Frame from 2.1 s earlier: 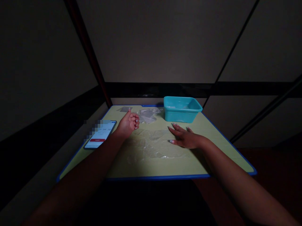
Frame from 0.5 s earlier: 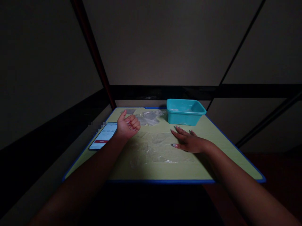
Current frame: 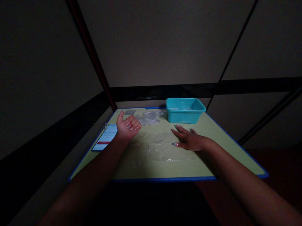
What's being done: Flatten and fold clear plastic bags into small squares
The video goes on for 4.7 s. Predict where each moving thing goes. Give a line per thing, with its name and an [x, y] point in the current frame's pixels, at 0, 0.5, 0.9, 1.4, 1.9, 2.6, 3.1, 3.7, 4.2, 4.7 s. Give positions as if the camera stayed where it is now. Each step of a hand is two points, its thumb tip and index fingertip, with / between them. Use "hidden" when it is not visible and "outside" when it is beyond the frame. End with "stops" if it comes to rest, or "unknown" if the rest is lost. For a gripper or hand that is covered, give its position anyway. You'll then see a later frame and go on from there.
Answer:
left hand: [122, 110]/[126, 124] [121, 110]/[124, 126] [119, 110]/[124, 126] [118, 111]/[125, 126] [119, 111]/[126, 124] [117, 111]/[125, 122] [116, 111]/[124, 122] [115, 114]/[125, 122] [116, 112]/[126, 121] [117, 112]/[126, 122]

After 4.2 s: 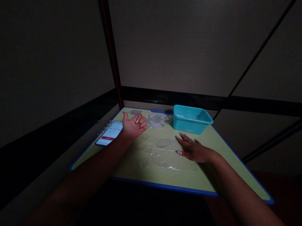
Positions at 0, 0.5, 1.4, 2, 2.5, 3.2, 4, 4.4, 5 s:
left hand: [125, 110]/[134, 120] [126, 110]/[134, 122] [126, 111]/[140, 120] [127, 111]/[141, 119] [127, 111]/[144, 121] [125, 112]/[140, 117] [154, 127]/[154, 130] [155, 127]/[155, 131] [156, 128]/[157, 132]

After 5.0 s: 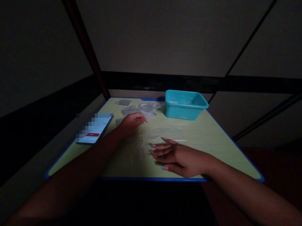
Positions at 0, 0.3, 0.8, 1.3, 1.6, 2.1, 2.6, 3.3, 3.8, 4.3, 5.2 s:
clear plastic bag: [154, 143] [155, 140] [159, 138] [158, 136] [157, 133] [157, 134] [156, 134] [156, 132] stops
left hand: [146, 118]/[147, 122] [151, 126]/[152, 128] [150, 145]/[164, 136] [149, 136]/[151, 135] [145, 130]/[145, 132] [141, 131]/[141, 132] [141, 129]/[140, 131] [142, 126]/[140, 127] stops
right hand: [165, 171]/[151, 165] [165, 159]/[153, 156] [167, 144]/[162, 151] [171, 139]/[166, 131] [172, 134]/[174, 135] [175, 132]/[177, 133] [177, 132]/[181, 135] [180, 128]/[180, 130] [179, 126]/[181, 129] [177, 126]/[181, 129] [162, 137]/[159, 124]

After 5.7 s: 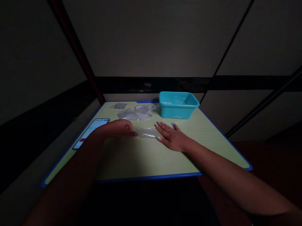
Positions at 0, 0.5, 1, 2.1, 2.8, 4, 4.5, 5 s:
left hand: [136, 134]/[129, 134] [123, 139]/[120, 138] [121, 122]/[119, 123] [165, 147]/[156, 131] [171, 152]/[167, 130] [154, 132]/[153, 119] [153, 136]/[152, 125] [150, 126]/[147, 116]
right hand: [158, 138]/[155, 126] [158, 139]/[155, 126] [158, 139]/[155, 126] [158, 140]/[155, 127] [159, 142]/[155, 127] [158, 139]/[156, 123] [162, 134]/[160, 123] [165, 129]/[164, 116]

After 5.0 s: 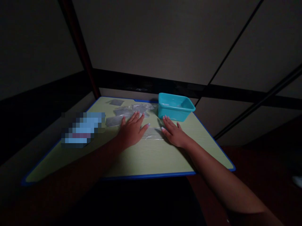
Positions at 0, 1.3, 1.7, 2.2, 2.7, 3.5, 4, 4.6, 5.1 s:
left hand: [147, 125]/[145, 115] [148, 135]/[146, 122] [153, 135]/[151, 119] [159, 146]/[157, 129] [148, 136]/[143, 123] [150, 138]/[144, 125] [145, 129]/[140, 119] [139, 118]/[130, 122] [139, 117]/[130, 123]
right hand: [162, 129]/[161, 117] [162, 137]/[161, 123] [162, 134]/[162, 120] [157, 134]/[154, 123] [156, 135]/[154, 123] [156, 137]/[154, 124] [157, 136]/[154, 123] [168, 123]/[170, 123] [170, 122]/[170, 123]

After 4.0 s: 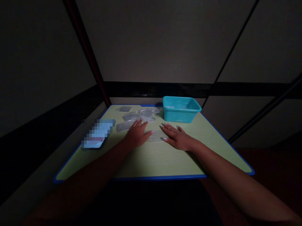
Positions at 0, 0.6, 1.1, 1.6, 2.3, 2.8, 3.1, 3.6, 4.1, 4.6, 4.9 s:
left hand: [151, 132]/[147, 122] [145, 121]/[137, 126] [145, 121]/[137, 127] [153, 132]/[148, 135] [151, 137]/[148, 124] [152, 135]/[149, 124] [152, 138]/[149, 126] [151, 137]/[149, 126] [152, 136]/[152, 126] stops
right hand: [164, 139]/[161, 126] [173, 125]/[176, 125] [176, 124]/[176, 125] [174, 129]/[175, 127] [174, 128]/[176, 129] [174, 128]/[176, 130] [175, 128]/[177, 129] [176, 127]/[176, 128] [177, 129]/[178, 130] [174, 127]/[176, 122] [160, 144]/[157, 129]

